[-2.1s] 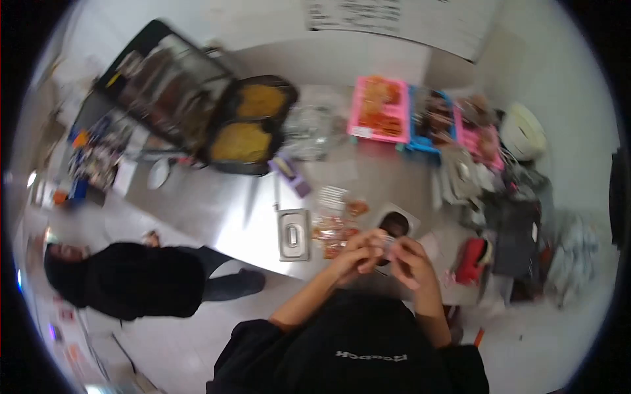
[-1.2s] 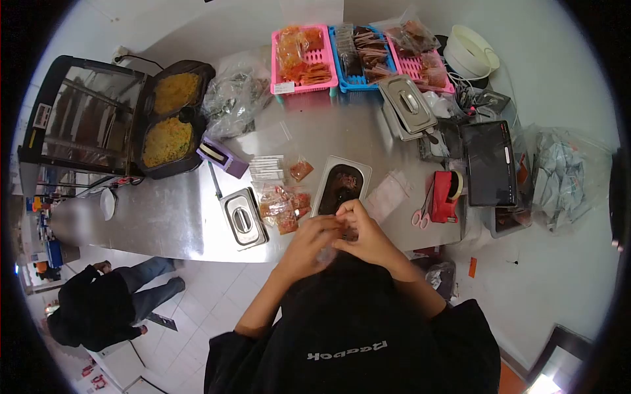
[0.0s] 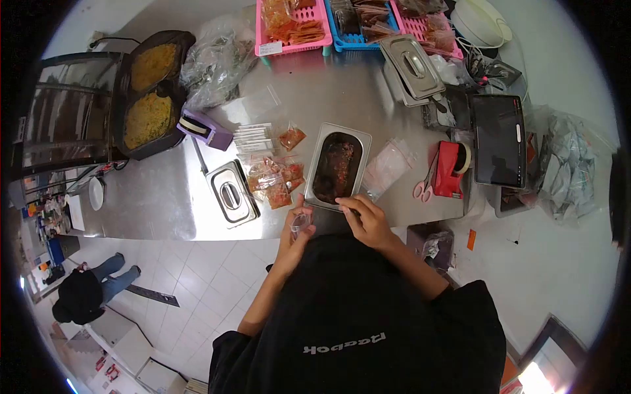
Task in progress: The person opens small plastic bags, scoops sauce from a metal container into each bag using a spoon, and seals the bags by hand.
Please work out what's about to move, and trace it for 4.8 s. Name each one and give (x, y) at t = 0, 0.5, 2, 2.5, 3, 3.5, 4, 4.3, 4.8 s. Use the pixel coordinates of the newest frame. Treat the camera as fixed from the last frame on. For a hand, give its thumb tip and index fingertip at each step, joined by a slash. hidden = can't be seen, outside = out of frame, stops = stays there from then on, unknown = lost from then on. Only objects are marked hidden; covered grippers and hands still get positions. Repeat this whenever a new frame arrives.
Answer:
black long-handled spoon: (333, 195) (367, 181) (371, 177) (383, 168) (399, 173) (392, 191) (347, 179) (324, 194) (324, 194)
small clear zip bag: (301, 224) (299, 221) (279, 184) (289, 184) (335, 171) (336, 169) (303, 170) (322, 177) (330, 178)
left hand: (311, 227)/(309, 210) (311, 228)/(308, 211) (277, 192)/(276, 180) (281, 187)/(282, 177) (321, 171)/(326, 164) (324, 172)/(334, 166) (296, 177)/(294, 163) (318, 187)/(309, 175) (322, 185)/(310, 180)
right hand: (348, 207)/(344, 198) (398, 178)/(390, 173) (406, 174)/(400, 170) (423, 170)/(419, 165) (438, 181)/(434, 174) (409, 224)/(413, 217) (363, 195)/(358, 186) (346, 182)/(336, 183) (348, 181)/(349, 183)

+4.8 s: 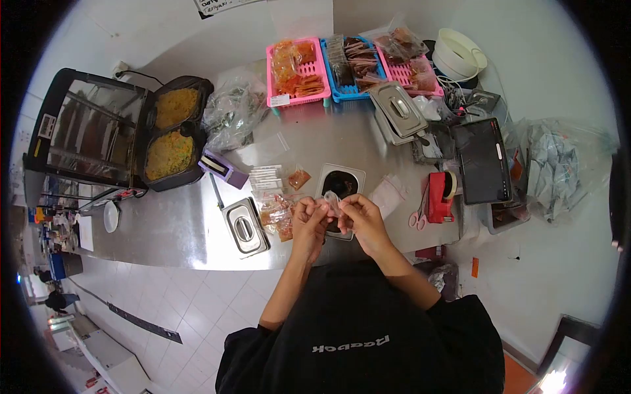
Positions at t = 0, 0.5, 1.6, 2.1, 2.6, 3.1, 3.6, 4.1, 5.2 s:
small clear zip bag: (330, 205) (333, 202) (332, 213) (336, 220) (295, 181) stops
small clear zip bag: hidden hidden hidden hidden (394, 190) (409, 175) (416, 195) (385, 219) (388, 213)
left hand: (324, 209)/(314, 205) (324, 210)/(309, 205) (322, 218)/(319, 208) (328, 218)/(325, 217) (287, 179)/(271, 174) (361, 192)/(352, 186) (401, 203)/(402, 204) (385, 217)/(374, 219) (376, 216)/(373, 213)
right hand: (344, 204)/(345, 206) (340, 204)/(347, 194) (348, 208)/(348, 202) (352, 212)/(353, 209) (409, 181)/(411, 180) (425, 178)/(422, 174) (436, 202)/(423, 198) (390, 227)/(401, 215) (397, 214)/(402, 214)

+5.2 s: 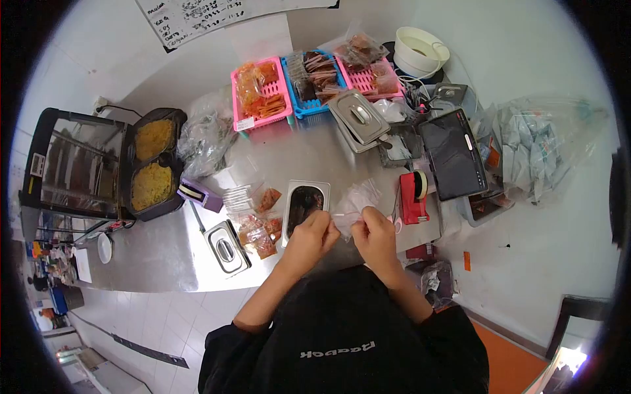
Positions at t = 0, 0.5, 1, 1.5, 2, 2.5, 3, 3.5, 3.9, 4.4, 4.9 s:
black long-handled spoon: (306, 207) (306, 207) (306, 207) (306, 207) (306, 207) (301, 218) (302, 218) (332, 221) (330, 229) (340, 225) (340, 221)
small clear zip bag: (345, 222) (330, 219) (326, 235) (328, 210) (322, 243) (258, 253) (286, 263) (291, 265) (291, 265) (271, 258) (268, 250)
left hand: (333, 226)/(330, 223) (323, 211)/(319, 207) (304, 221)/(312, 226) (318, 224)/(312, 235) (328, 247)/(328, 228) (264, 254)/(261, 246) (297, 266)/(287, 253) (301, 268)/(292, 255) (302, 268)/(286, 246) (282, 259)/(273, 246) (267, 249)/(265, 239)
right hand: (354, 221)/(359, 222) (345, 212)/(343, 215) (346, 227)/(342, 233) (342, 206)/(352, 222) (324, 226)/(333, 211) (301, 252)/(293, 244) (299, 238)/(295, 234) (348, 209)/(344, 206) (342, 221)/(337, 219) (365, 215)/(360, 214) (365, 208)/(361, 207)

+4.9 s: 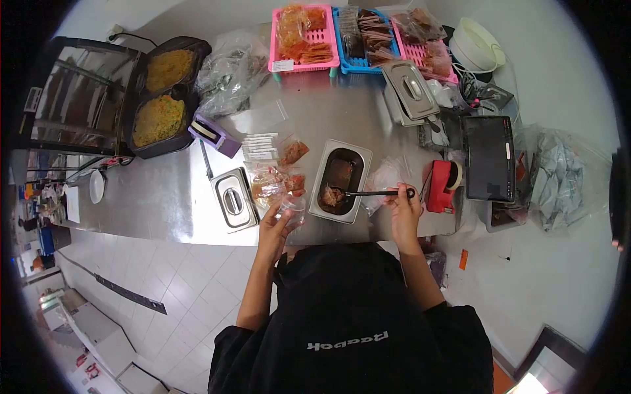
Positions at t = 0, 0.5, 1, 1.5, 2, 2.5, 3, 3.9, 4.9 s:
black long-handled spoon: (371, 193) (397, 174) (375, 207) (385, 195) (333, 201) stops
small clear zip bag: (291, 212) (329, 191) (350, 181) (338, 177) (327, 178) (337, 183) (333, 189) (293, 200) (290, 152)
small clear zip bag: hidden hidden hidden hidden hidden hidden hidden (376, 184) (401, 175)
left hand: (290, 211)/(289, 198) (318, 190)/(320, 180) (335, 180)/(343, 169) (322, 180)/(328, 169) (316, 185)/(314, 172) (330, 192)/(324, 185) (325, 195)/(316, 183) (281, 208)/(276, 194) (276, 162)/(268, 156)
right hand: (405, 188)/(399, 185) (445, 164)/(440, 161) (389, 225)/(396, 216) (411, 208)/(413, 200) (347, 185)/(337, 185) (352, 186)/(354, 185) (351, 192)/(358, 191) (303, 201)/(308, 195) (410, 164)/(413, 162)

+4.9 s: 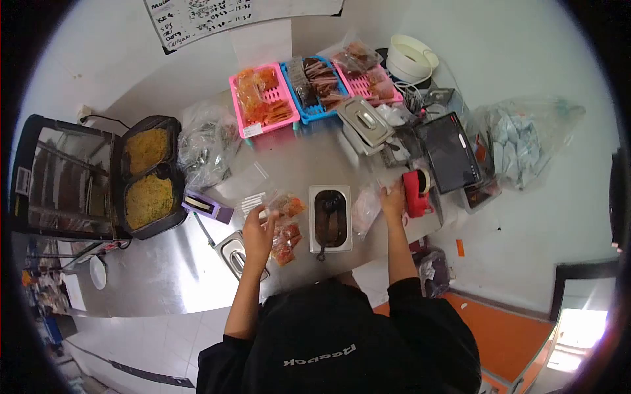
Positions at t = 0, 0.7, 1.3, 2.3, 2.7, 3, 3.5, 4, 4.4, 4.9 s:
small clear zip bag: (279, 206) (297, 187) stops
small clear zip bag: (378, 197) (405, 193) (398, 210) (352, 252) (322, 243) (311, 249) (311, 279) (294, 288) (316, 267) (315, 273)
left hand: (274, 217)/(266, 213) (397, 196)/(397, 186) (392, 217)/(386, 214) (344, 249)/(345, 251) (320, 250)/(317, 247) (298, 242)/(299, 240) (304, 266)/(307, 263) (295, 268)/(287, 264) (309, 258)/(303, 264) (322, 267)/(316, 257)
right hand: (382, 185)/(385, 183) (405, 195)/(402, 190) (393, 215)/(390, 209) (347, 245)/(351, 246) (326, 248)/(329, 246) (325, 245)/(321, 246) (317, 258)/(318, 267) (310, 279)/(311, 278) (326, 254)/(334, 261) (345, 262)/(338, 242)

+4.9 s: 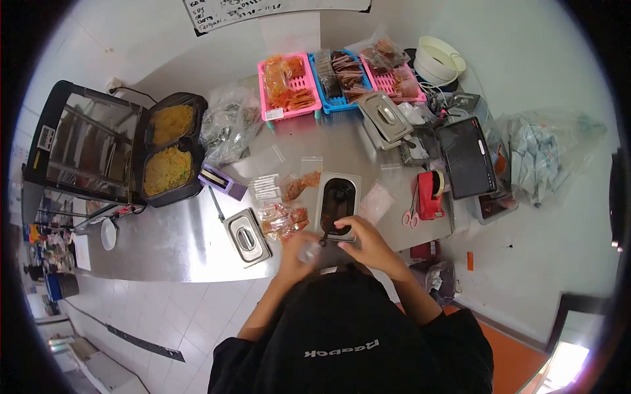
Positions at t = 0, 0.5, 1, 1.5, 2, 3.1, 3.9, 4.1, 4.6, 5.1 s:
black long-handled spoon: (332, 223) (346, 199) (352, 216) (356, 224) (354, 211) (359, 210) (340, 217) (341, 209) (358, 220) (359, 220)
small clear zip bag: (309, 252) (304, 250) (323, 248) (312, 251) (310, 250) (307, 248) (309, 248) (314, 250) (312, 250) (298, 243)
left hand: (320, 251)/(316, 239) (310, 251)/(304, 241) (334, 250)/(324, 241) (322, 252)/(316, 243) (321, 251)/(315, 242) (317, 250)/(312, 241) (316, 249)/(313, 240) (323, 252)/(319, 241) (322, 253)/(318, 242) (307, 247)/(301, 234)
right hand: (343, 248)/(337, 227) (347, 215)/(349, 209) (356, 216)/(355, 214) (362, 226)/(361, 221) (362, 209)/(361, 203) (365, 204)/(363, 198) (353, 237)/(349, 230) (353, 228)/(345, 221) (374, 213)/(367, 214) (383, 211)/(375, 213)

